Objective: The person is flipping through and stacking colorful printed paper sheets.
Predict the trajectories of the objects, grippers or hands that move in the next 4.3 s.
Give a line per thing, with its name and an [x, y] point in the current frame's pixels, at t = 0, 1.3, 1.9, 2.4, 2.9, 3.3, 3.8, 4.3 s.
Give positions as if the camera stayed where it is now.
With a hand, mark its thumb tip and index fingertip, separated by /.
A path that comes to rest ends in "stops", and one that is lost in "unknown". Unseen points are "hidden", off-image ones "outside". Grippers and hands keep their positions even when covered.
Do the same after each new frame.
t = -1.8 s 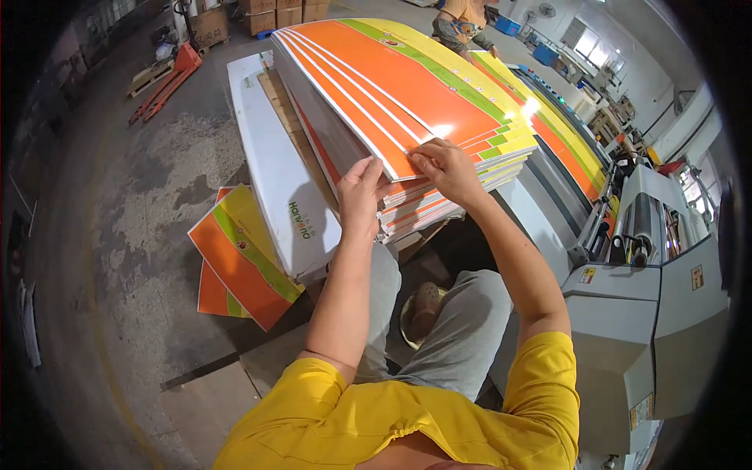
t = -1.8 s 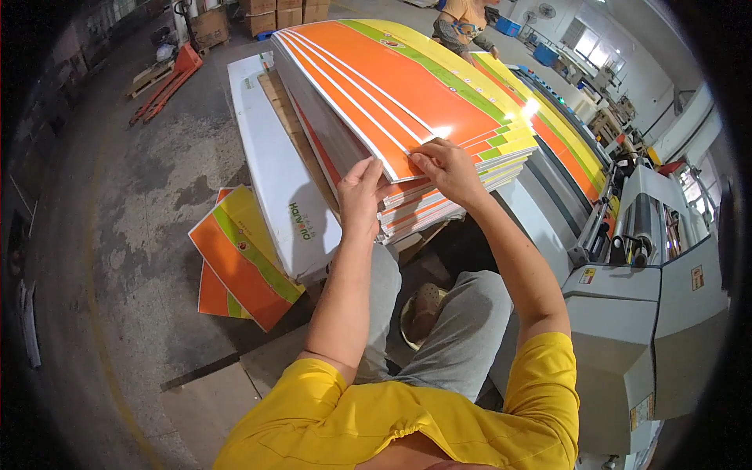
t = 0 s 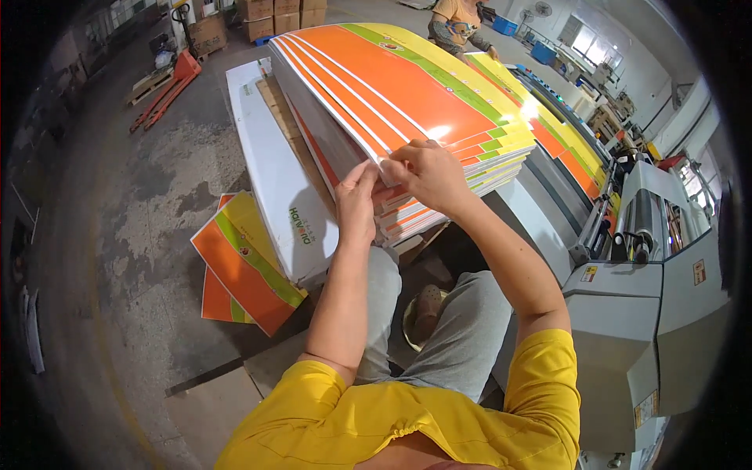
fanned bunch of orange, green and yellow printed sheets: [397, 94] [395, 95] [394, 90] [398, 90] [403, 89] [406, 74] [399, 91] [401, 91]
right hand: [391, 163]/[399, 160] [407, 163]/[402, 155] [390, 173]/[400, 165] [396, 160]/[405, 163] [399, 163]/[401, 152] [433, 114]/[434, 126] [407, 164]/[407, 161] [396, 164]/[402, 163]

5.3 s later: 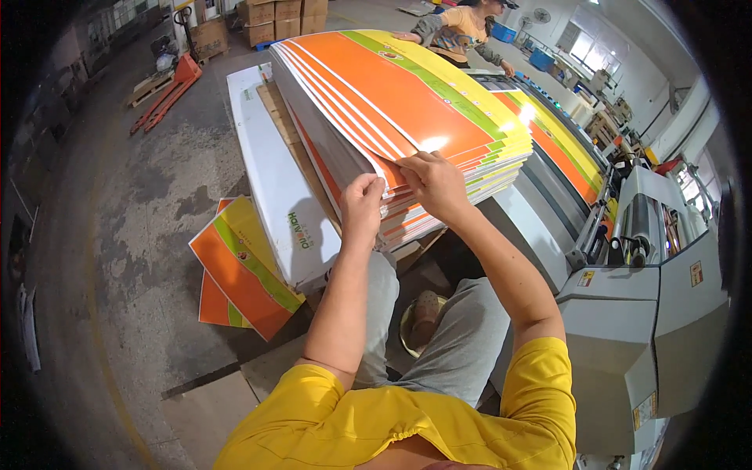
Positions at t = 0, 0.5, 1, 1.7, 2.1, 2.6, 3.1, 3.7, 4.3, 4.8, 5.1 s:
fanned bunch of orange, green and yellow printed sheets: [396, 99] [399, 83] [393, 100] [393, 99] [394, 96] [396, 96] [393, 100] [398, 99] [391, 106] [391, 100] [395, 91]
left hand: [382, 176]/[388, 181] [382, 186]/[383, 175] [372, 176]/[367, 165] [373, 173]/[374, 162] [376, 171]/[374, 162] [377, 170]/[375, 169] [376, 173]/[385, 177] [381, 180]/[380, 166] [374, 171]/[373, 162] stops
right hand: [405, 170]/[404, 161] [420, 127]/[417, 137] [400, 181]/[401, 179] [391, 175]/[396, 172] [405, 162]/[411, 155] [407, 166]/[407, 163] [384, 180]/[386, 170] [393, 178]/[390, 169] [392, 173]/[399, 171] [397, 169]/[400, 164] [415, 144]/[419, 145]

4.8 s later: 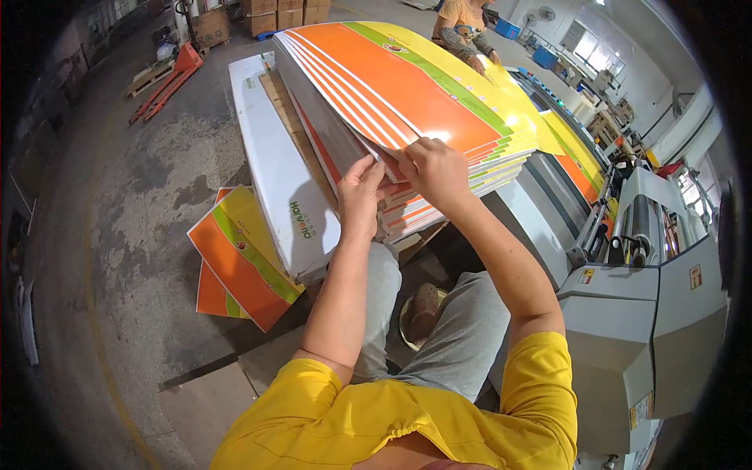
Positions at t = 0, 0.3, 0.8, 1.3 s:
left hand: [380, 161]/[378, 154] [382, 159]/[373, 153] [384, 169]/[390, 174] [389, 169]/[387, 161]
right hand: [403, 160]/[407, 155] [422, 136]/[425, 136] [410, 160]/[408, 155] [424, 122]/[424, 131]

